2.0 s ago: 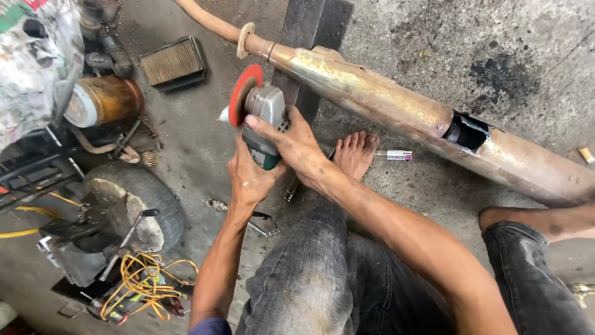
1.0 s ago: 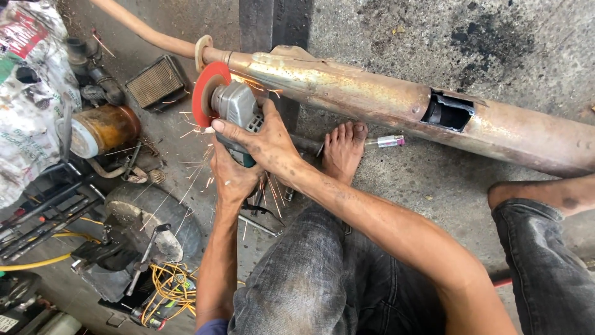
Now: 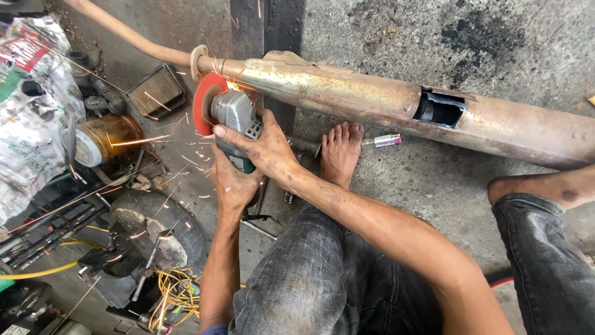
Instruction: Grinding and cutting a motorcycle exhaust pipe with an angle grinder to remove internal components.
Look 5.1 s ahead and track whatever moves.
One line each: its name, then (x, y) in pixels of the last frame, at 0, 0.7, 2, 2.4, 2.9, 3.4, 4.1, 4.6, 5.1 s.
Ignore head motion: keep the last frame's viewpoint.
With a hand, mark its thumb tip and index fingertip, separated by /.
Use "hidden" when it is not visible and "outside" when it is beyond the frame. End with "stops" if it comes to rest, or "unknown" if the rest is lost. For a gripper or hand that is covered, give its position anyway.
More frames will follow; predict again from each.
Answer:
green and silver angle grinder: (233, 123) (232, 111) (229, 96) (231, 89) (232, 107) (235, 122) (237, 135) (242, 119) (245, 114)
left hand: (266, 160)/(228, 136) (263, 152)/(227, 126) (260, 142)/(221, 116) (263, 137)/(226, 113) (257, 153)/(224, 135) (262, 161)/(226, 140) (265, 175)/(235, 153) (269, 161)/(236, 131) (270, 155)/(234, 125)
right hand: (213, 131)/(252, 113) (212, 119)/(250, 106) (218, 93)/(245, 96) (225, 87)/(248, 90) (221, 118)/(250, 107) (229, 137)/(257, 122) (225, 157)/(254, 137) (243, 151)/(267, 107) (232, 145)/(263, 105)

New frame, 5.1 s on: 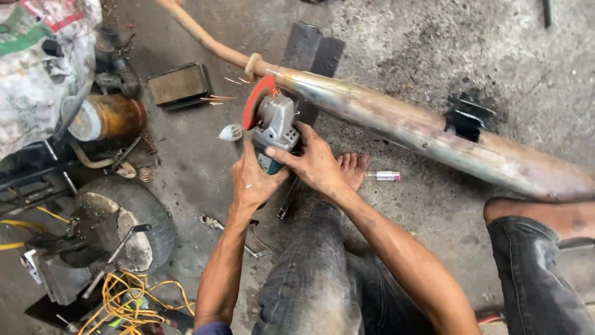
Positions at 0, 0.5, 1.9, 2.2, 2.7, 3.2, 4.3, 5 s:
green and silver angle grinder: (274, 128) (277, 112) (282, 103) (271, 134) (227, 191) (176, 172) (204, 182) hidden
motorcycle exhaust pipe: (395, 121) (395, 121) (395, 121) (395, 121) (395, 121) (367, 101) (391, 89) (389, 87)
left hand: (285, 170)/(258, 136) (292, 153)/(261, 119) (290, 150)/(264, 127) (282, 175)/(256, 154) (245, 217)/(231, 207) (197, 187)/(175, 188) (215, 185)/(207, 196) unknown
right hand: (264, 152)/(291, 125) (271, 135)/(294, 108) (279, 121)/(305, 103) (265, 151)/(291, 131) (249, 209)/(257, 171) (286, 138)/(301, 98) (292, 107)/(311, 80) (290, 96)/(309, 72)

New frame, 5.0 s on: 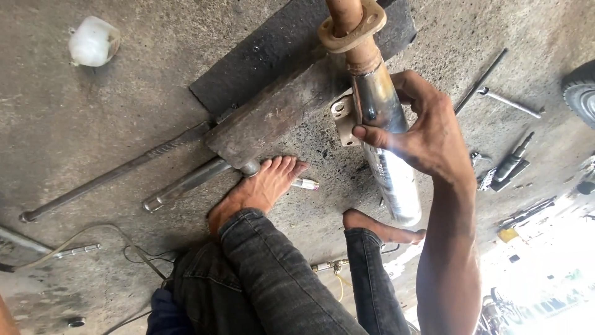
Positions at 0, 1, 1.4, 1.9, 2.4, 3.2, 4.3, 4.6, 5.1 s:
green and silver angle grinder: hidden hidden outside outside outside outside (302, 194) (308, 196) (297, 174)
motorcycle exhaust pipe: (381, 126) (367, 144) (360, 144) (366, 159) (377, 168) (372, 170) (401, 199) stops
right hand: (366, 135)/(379, 98) (367, 158)/(381, 108) (358, 153)/(387, 116) (347, 141)/(379, 133) (338, 147)/(395, 118) (350, 142)/(390, 117) (354, 285)/(309, 190) (381, 245)/(321, 182) (383, 236)/(327, 166)

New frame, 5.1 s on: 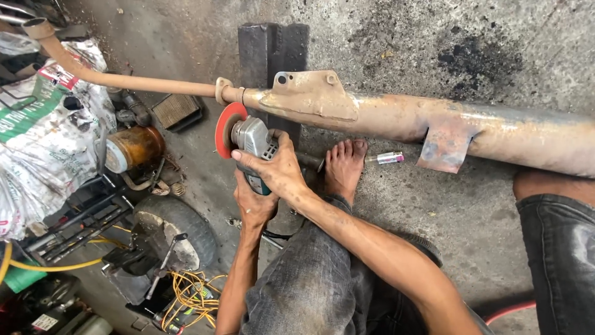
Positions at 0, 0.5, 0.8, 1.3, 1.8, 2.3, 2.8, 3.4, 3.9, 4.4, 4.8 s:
green and silver angle grinder: (250, 147) (250, 145) (249, 137) (252, 137) (255, 147) (248, 130) (249, 128) (252, 156) (256, 145) (260, 139) (255, 126)
motorcycle exhaust pipe: (381, 117) (381, 117) (381, 117) (381, 117) (381, 117) (381, 117) (381, 117) (381, 117) (384, 91) (384, 96) (384, 96)
left hand: (278, 183)/(246, 165) (278, 179)/(245, 159) (277, 174)/(247, 153) (277, 176)/(248, 157) (282, 179)/(249, 157) (272, 175)/(245, 155) (274, 171)/(245, 150) (278, 190)/(247, 172) (279, 180)/(241, 154) (285, 176)/(249, 149) (284, 167)/(248, 145)
right hand: (231, 154)/(269, 133) (231, 153)/(268, 131) (231, 146)/(268, 126) (234, 148)/(272, 128) (241, 160)/(274, 139) (240, 147)/(276, 128) (247, 149)/(280, 128) (291, 158)/(294, 129) (312, 117)/(300, 58) (310, 119)/(303, 61) (311, 112)/(302, 61)

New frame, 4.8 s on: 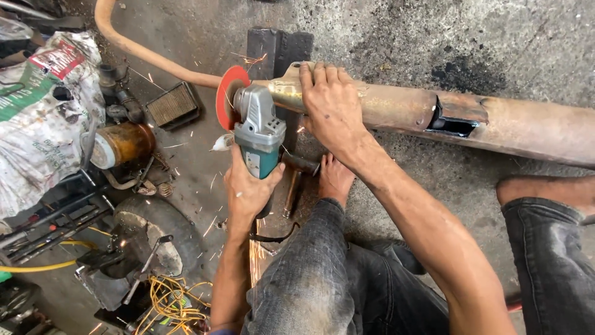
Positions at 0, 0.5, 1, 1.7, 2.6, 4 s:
green and silver angle grinder: (257, 127) (257, 129) (255, 160) (257, 143) (257, 165) (251, 147)
motorcycle exhaust pipe: (379, 106) (376, 119) (380, 110) (377, 113) (378, 112) (376, 120)
left hand: (283, 167)/(248, 145) (285, 169)/(251, 147) (278, 195)/(247, 173) (282, 181)/(251, 158) (279, 202)/(250, 185) (271, 185)/(238, 158)
right hand: (310, 117)/(305, 68) (308, 133)/(303, 83) (313, 128)/(305, 87) (311, 131)/(305, 95) (311, 128)/(301, 91) (292, 128)/(288, 88)

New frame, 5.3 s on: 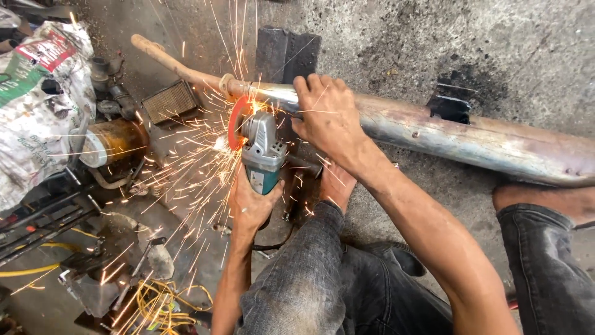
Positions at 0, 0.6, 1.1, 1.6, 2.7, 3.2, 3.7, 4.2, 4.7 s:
green and silver angle grinder: (262, 149) (250, 148) (261, 132) (259, 127) (257, 119) (252, 140) (257, 129) (261, 123) (258, 111)
motorcycle exhaust pipe: (386, 121) (390, 107) (387, 95) (384, 96) (383, 95) (383, 95) (392, 93) (391, 89) (395, 87)
left hand: (283, 185)/(251, 161) (271, 183)/(232, 153) (280, 173)/(246, 143) (280, 166)/(244, 138) (282, 161)/(236, 134) (278, 177)/(242, 158) (278, 171)/(244, 141) (281, 166)/(247, 135) (284, 156)/(246, 127)
right hand: (299, 123)/(301, 89) (290, 113)/(299, 71) (296, 98)/(308, 71) (293, 100)/(308, 67) (287, 98)/(311, 66) (297, 119)/(298, 61) (324, 114)/(306, 61) (318, 99)/(324, 105) (317, 97)/(322, 106)

